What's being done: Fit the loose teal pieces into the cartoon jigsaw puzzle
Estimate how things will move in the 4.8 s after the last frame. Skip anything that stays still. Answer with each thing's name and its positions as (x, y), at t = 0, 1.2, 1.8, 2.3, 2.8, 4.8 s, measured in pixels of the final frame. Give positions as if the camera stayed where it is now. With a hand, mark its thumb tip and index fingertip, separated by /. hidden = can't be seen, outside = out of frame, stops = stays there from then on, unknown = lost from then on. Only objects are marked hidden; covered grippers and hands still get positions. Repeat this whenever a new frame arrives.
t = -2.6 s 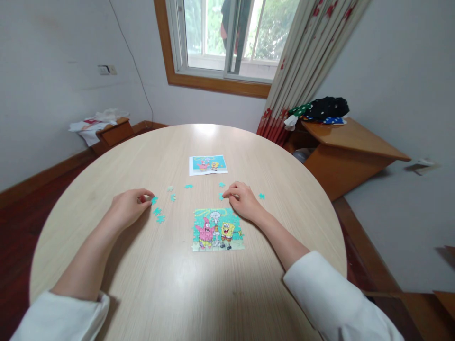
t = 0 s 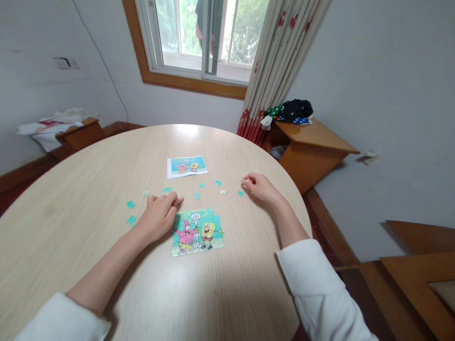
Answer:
teal puzzle piece: (241, 193) (240, 191) (232, 192) stops
right hand: (242, 183)/(242, 185) (243, 191)/(237, 191) (236, 194)/(228, 190) (212, 192)/(208, 194) (196, 200)/(197, 196) (204, 193)/(199, 193)

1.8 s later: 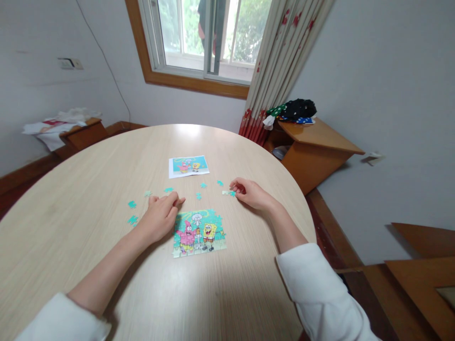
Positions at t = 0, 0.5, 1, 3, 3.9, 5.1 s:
teal puzzle piece: (198, 196) (198, 196) (199, 197) (203, 197) (204, 196) (180, 199)
right hand: (237, 195)/(229, 191) (214, 193)/(209, 194) (197, 200)/(198, 196) (205, 194)/(200, 193) (206, 193)/(201, 193) (218, 192)/(206, 185)

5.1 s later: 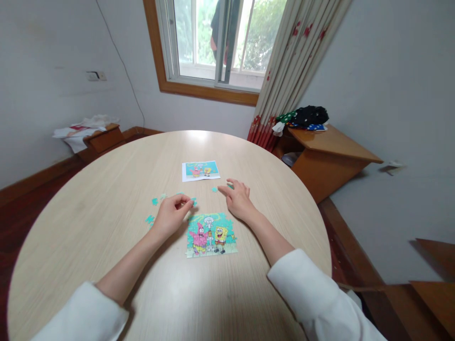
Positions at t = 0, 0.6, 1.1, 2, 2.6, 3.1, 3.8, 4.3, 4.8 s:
teal puzzle piece: (195, 202) (191, 203) (191, 203) (201, 207) (208, 208) stops
left hand: (193, 201)/(192, 207) (191, 203)/(189, 208) (190, 203)/(190, 208) (201, 208)/(198, 211) (208, 215)/(205, 215) (207, 215)/(204, 218) (197, 209)/(195, 218) (192, 213)/(206, 209) (193, 214)/(206, 210)
right hand: (229, 196)/(218, 189) (239, 190)/(229, 187) (245, 194)/(234, 198) (229, 194)/(220, 192) (207, 206)/(206, 207) (207, 207)/(206, 207) (206, 208)/(207, 208) (209, 207)/(210, 207) (210, 206)/(209, 205)

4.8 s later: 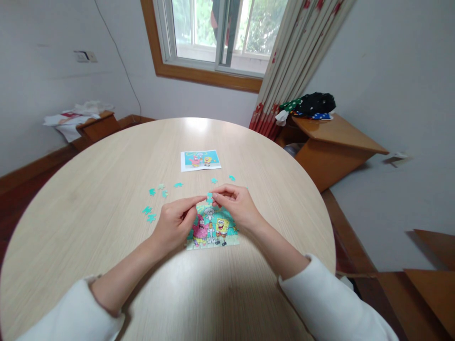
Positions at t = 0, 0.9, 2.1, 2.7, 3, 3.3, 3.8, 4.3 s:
teal puzzle piece: (210, 198) (210, 198) (234, 198) (229, 206) stops
left hand: (193, 206)/(207, 201) (193, 207)/(208, 200) (212, 227)/(221, 230) (218, 235)/(226, 224) (217, 235)/(226, 223) (220, 241)/(228, 226) (218, 237)/(226, 223) (217, 236)/(226, 222)
right hand: (211, 197)/(210, 196) (209, 196)/(211, 194) (232, 196)/(234, 196) (230, 203)/(231, 206) stops

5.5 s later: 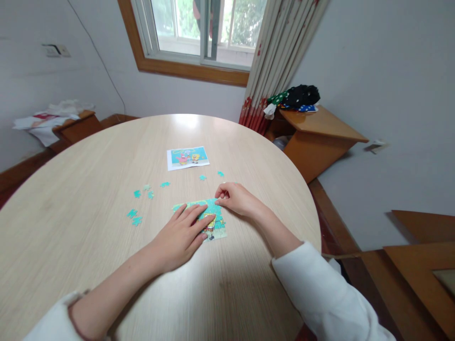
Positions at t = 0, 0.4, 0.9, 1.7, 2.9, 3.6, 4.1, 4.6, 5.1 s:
left hand: (206, 233)/(214, 218) (204, 233)/(214, 218) (206, 232)/(215, 218) (210, 225)/(214, 213) (211, 226)/(215, 210) (211, 226)/(216, 211) (211, 227)/(216, 211) (211, 226)/(217, 211) (214, 224)/(214, 201)
right hand: (217, 203)/(216, 201) (216, 204)/(216, 202) (217, 206)/(217, 200) (217, 202)/(220, 199) (216, 203)/(216, 201) (216, 200)/(216, 201) (216, 204)/(219, 200) (217, 201)/(222, 199) (216, 194)/(224, 195)

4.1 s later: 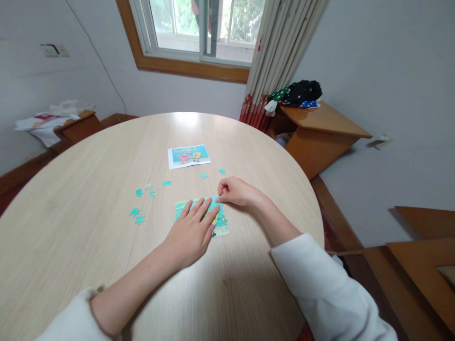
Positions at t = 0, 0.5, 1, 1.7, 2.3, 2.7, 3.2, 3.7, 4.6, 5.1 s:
left hand: (214, 225)/(218, 209) (213, 224)/(219, 209) (216, 222)/(216, 199) (211, 218)/(205, 197) (191, 204)/(183, 188) (155, 186)/(153, 169) (178, 197)/(174, 181) (196, 209)/(187, 192) (171, 188)/(181, 178) (178, 190)/(189, 180)
right hand: (218, 202)/(221, 198) (218, 199)/(223, 197) (218, 192)/(226, 193) (221, 183)/(230, 186) (222, 181)/(223, 183) (185, 217)/(194, 193) (188, 214)/(194, 192) (213, 179)/(213, 167) (214, 180)/(214, 167) (208, 182)/(212, 168)

